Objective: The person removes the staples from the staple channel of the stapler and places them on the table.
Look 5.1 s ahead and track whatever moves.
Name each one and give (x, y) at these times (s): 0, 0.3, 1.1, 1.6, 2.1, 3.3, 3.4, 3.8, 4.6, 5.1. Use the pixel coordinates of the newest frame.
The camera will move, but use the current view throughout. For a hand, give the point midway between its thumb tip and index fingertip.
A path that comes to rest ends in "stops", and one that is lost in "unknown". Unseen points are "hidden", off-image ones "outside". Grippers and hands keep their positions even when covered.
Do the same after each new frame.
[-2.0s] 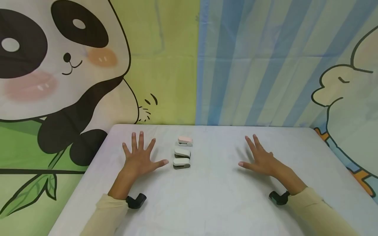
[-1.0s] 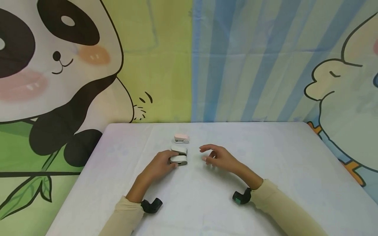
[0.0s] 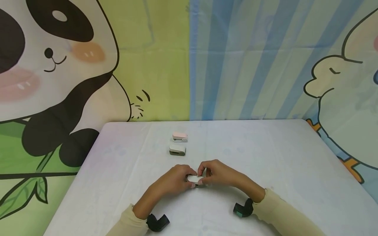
white and gray mini stapler: (196, 180) (198, 184) (198, 184) (199, 184) (199, 184) (202, 185) (201, 185) (198, 186) stops
left hand: (195, 182) (197, 186) (195, 190) (192, 190) (191, 190) (193, 190) stops
right hand: (197, 181) (199, 185) (194, 187) (196, 186) (198, 185) (206, 185) (203, 183) (200, 188) (195, 187) (194, 186)

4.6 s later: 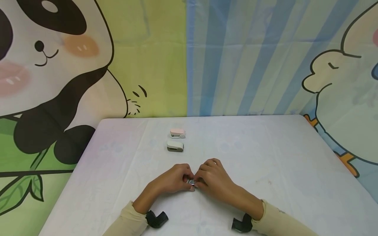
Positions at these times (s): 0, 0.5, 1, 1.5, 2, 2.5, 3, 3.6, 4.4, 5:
white and gray mini stapler: (194, 183) (194, 182) (196, 182) (198, 182) (203, 181) stops
small silver staple strip: hidden hidden hidden (196, 178) (202, 157) (207, 150) (209, 135) (204, 133) stops
right hand: (194, 184) (192, 183) (194, 181) (196, 178) (204, 159) (209, 151) (210, 136) (205, 132) (206, 134) (206, 140)

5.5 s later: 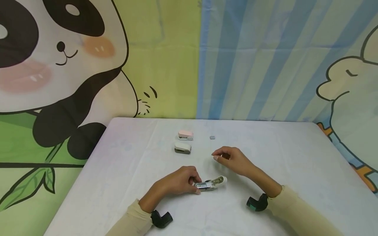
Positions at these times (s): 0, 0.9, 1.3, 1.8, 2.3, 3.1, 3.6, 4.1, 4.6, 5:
white and gray mini stapler: (210, 185) (210, 185) (211, 185) (215, 182) (221, 170) (239, 151) (245, 145) (244, 143) (242, 143) (241, 142)
left hand: (199, 190) (199, 190) (199, 190) (203, 185) (210, 173) (230, 152) (236, 146) (234, 142) (220, 140) (213, 140)
right hand: (213, 157) (221, 182) (221, 182) (225, 179) (232, 166) (251, 147) (257, 141) (257, 139) (254, 136) (248, 125)

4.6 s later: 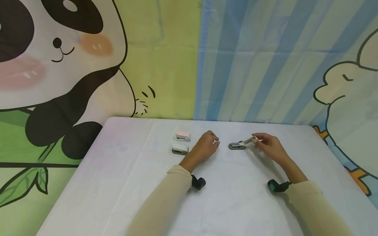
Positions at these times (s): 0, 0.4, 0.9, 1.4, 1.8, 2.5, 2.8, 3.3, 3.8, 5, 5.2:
white and gray mini stapler: (180, 149) (180, 149) (180, 149) (180, 149) (180, 149) (186, 157) (189, 162) (197, 175) (204, 184) (202, 188) (201, 188)
left hand: (218, 142) (211, 141) (207, 137) (190, 141) (182, 148) (181, 160) (184, 166) (192, 180) (198, 188) (194, 195) (195, 194)
right hand: (252, 138) (247, 127) (215, 134) (196, 146) (185, 150) (188, 158) (191, 164) (199, 178) (206, 186) (196, 191) (196, 191)

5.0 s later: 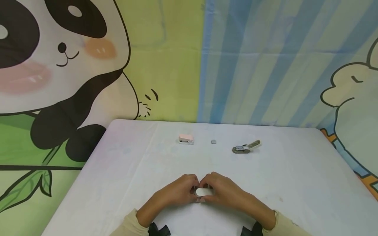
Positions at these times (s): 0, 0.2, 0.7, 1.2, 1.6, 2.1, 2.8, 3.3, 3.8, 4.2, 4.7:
right hand: (199, 196) (199, 196) (197, 198) (197, 198) (199, 195) (209, 193) (219, 196) (210, 194) (204, 199) (201, 198) (199, 195)

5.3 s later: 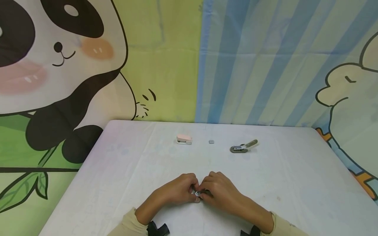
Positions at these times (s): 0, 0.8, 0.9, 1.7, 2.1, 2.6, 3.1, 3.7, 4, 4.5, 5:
white and gray mini stapler: (199, 194) (202, 195) (204, 195) (210, 193) stops
small silver staple strip: hidden (201, 189) (202, 188) (213, 168) (214, 156) (212, 150) stops
right hand: (198, 195) (201, 190) (202, 188) (214, 167) (215, 156) (212, 150) (209, 150) (211, 151) (211, 151) (209, 155) (206, 177)

